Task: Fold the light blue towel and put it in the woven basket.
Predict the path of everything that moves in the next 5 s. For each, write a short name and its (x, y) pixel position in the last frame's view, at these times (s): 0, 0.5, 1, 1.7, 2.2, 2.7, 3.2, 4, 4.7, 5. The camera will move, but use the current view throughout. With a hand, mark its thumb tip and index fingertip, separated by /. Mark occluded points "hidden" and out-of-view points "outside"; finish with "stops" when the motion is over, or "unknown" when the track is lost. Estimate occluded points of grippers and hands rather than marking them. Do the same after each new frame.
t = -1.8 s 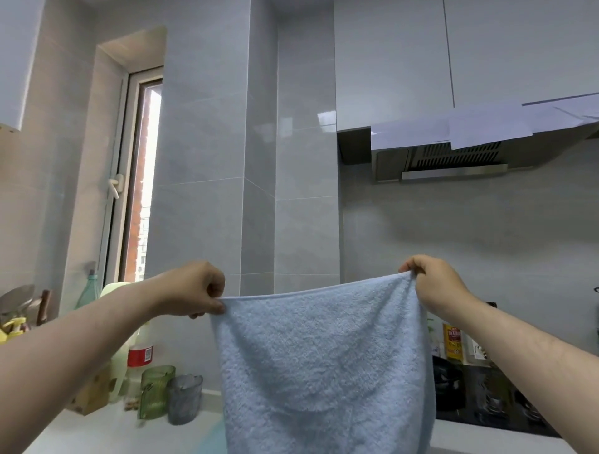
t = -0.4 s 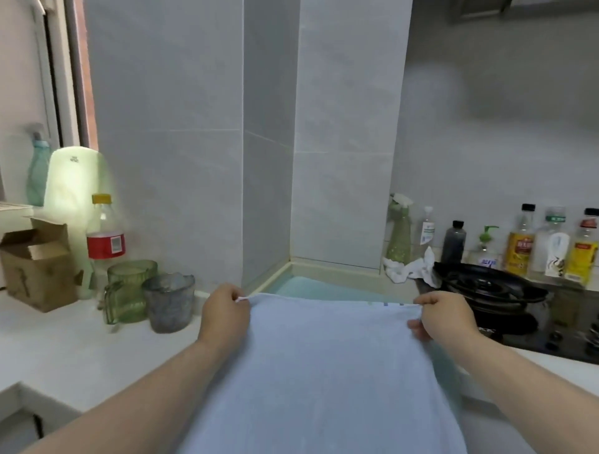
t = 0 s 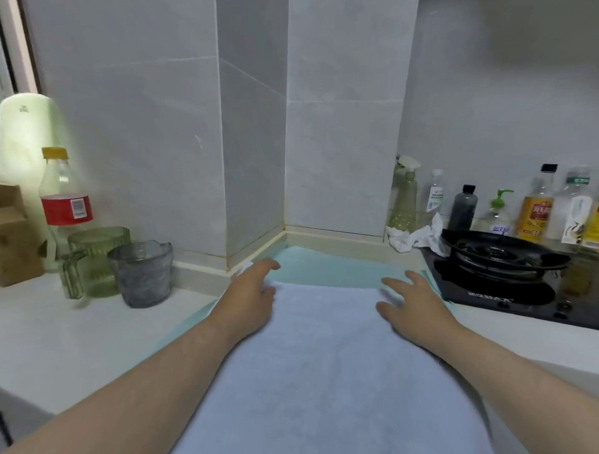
light blue towel with three stripes: (332, 365) (333, 366) (328, 373) (333, 381) (335, 387) (350, 399) (344, 410) outside outside outside
left hand: (269, 285)/(278, 267) (299, 300)/(285, 290) (368, 378)/(342, 354) (412, 426)/(374, 360) (411, 424)/(374, 358) (341, 405)/(347, 402) outside outside unknown
right hand: (381, 299)/(381, 282) (371, 305)/(373, 288) (482, 353)/(465, 334) outside outside outside outside outside outside outside

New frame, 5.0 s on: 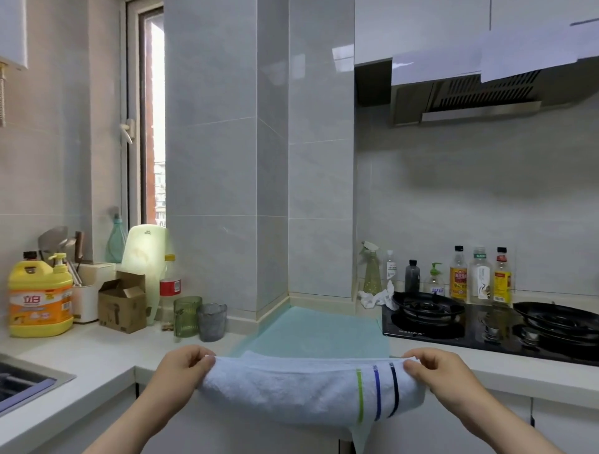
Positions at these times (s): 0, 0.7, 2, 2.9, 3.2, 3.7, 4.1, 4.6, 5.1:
light blue towel with three stripes: (309, 386) (312, 385) (288, 374) (283, 366) (282, 366) (285, 367) stops
left hand: (209, 357)/(216, 365) (245, 341)/(244, 352) (223, 342)/(226, 350) (202, 382)/(207, 387) (208, 382)/(208, 383) (211, 378)/(212, 385) (205, 386)/(202, 385) (300, 372)/(299, 355) (304, 377)/(300, 356)
right hand: (406, 366)/(399, 366) (385, 358)/(382, 365) (343, 342)/(342, 349) (362, 373)/(360, 378) (356, 378)/(349, 372) (358, 376)/(358, 383) (361, 386)/(369, 391) (360, 369)/(354, 356) (356, 372)/(348, 350)

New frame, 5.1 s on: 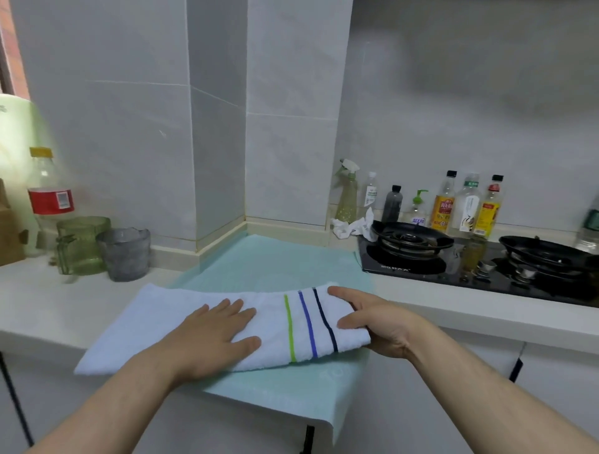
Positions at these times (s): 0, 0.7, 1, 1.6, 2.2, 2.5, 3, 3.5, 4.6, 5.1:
light blue towel with three stripes: (234, 328) (306, 334) (288, 341) (283, 340) (248, 330) (248, 328) (256, 332) (263, 331) (271, 320) (276, 323)
left hand: (262, 339)/(257, 305) (356, 353)/(329, 306) (247, 279)/(261, 309) (291, 291)/(299, 266) (221, 313)/(227, 294) (209, 309)/(222, 286) (243, 292)/(254, 274) (249, 312)/(249, 289) (248, 293)/(260, 240) (248, 283)/(249, 275)
right hand: (338, 328)/(325, 295) (387, 290)/(372, 267) (296, 295)/(292, 270) (307, 347)/(321, 305) (294, 353)/(286, 318) (296, 361)/(285, 321) (291, 292)/(287, 274) (286, 310)/(291, 291) (329, 287)/(289, 256) (329, 311)/(323, 304)

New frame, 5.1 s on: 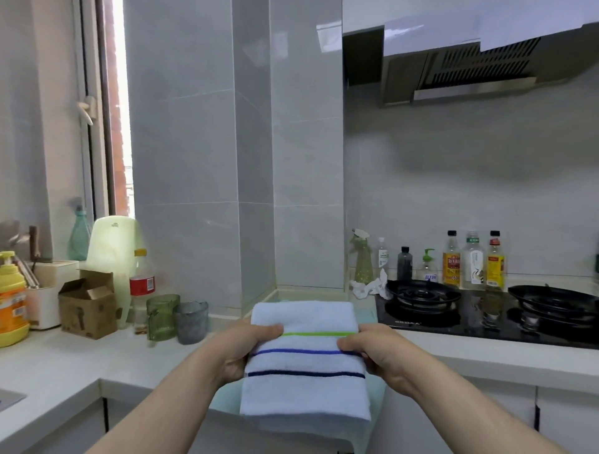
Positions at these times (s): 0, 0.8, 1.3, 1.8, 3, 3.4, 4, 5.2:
light blue towel with three stripes: (305, 360) (301, 370) (302, 378) (305, 386) (301, 363) (296, 359) stops
left hand: (285, 333)/(285, 329) (260, 353)/(261, 354) (269, 361)/(280, 361) (279, 378)/(273, 377) (278, 360)/(266, 319) (284, 361)/(282, 355) (283, 362)/(283, 345) (280, 359)/(278, 342)
right hand: (338, 350)/(336, 347) (338, 365)/(335, 360) (333, 334)/(320, 358) (331, 380)/(323, 368) (324, 360)/(331, 331) (317, 355)/(310, 345) (317, 364)/(314, 345) (321, 366)/(319, 337)

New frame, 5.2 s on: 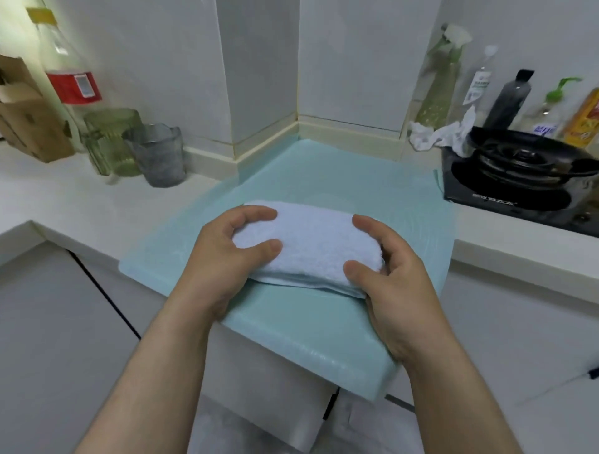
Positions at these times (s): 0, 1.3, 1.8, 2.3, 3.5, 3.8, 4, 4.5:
light blue towel with three stripes: (307, 246) hidden hidden hidden hidden outside outside outside
left hand: (278, 242)/(275, 217) outside unknown
right hand: (345, 265)/(351, 221) outside unknown

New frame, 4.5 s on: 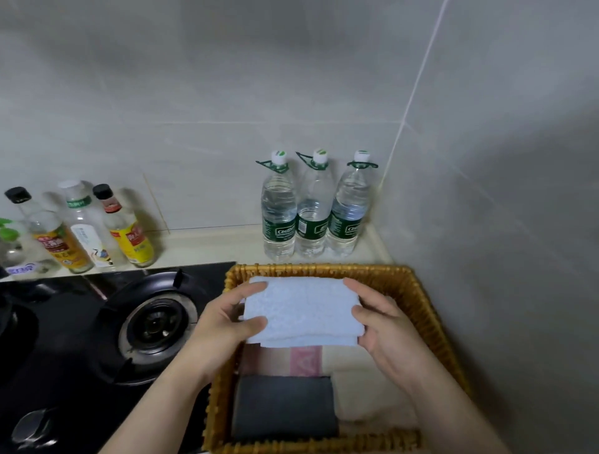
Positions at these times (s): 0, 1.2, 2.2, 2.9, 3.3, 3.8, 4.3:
light blue towel with three stripes: (302, 311) (363, 305) stops
left hand: (270, 323)/(268, 286) (334, 312)/(330, 287) (336, 306)/(312, 290) (336, 308)/(323, 288) (333, 319)/(322, 296) (305, 293)/(255, 286) (308, 304)/(260, 301)
right hand: (348, 310)/(342, 282) (396, 304)/(387, 285) (368, 297)/(387, 282) (361, 306)/(386, 285) (362, 305)/(386, 282) (344, 281)/(388, 276) (329, 302)/(385, 287)

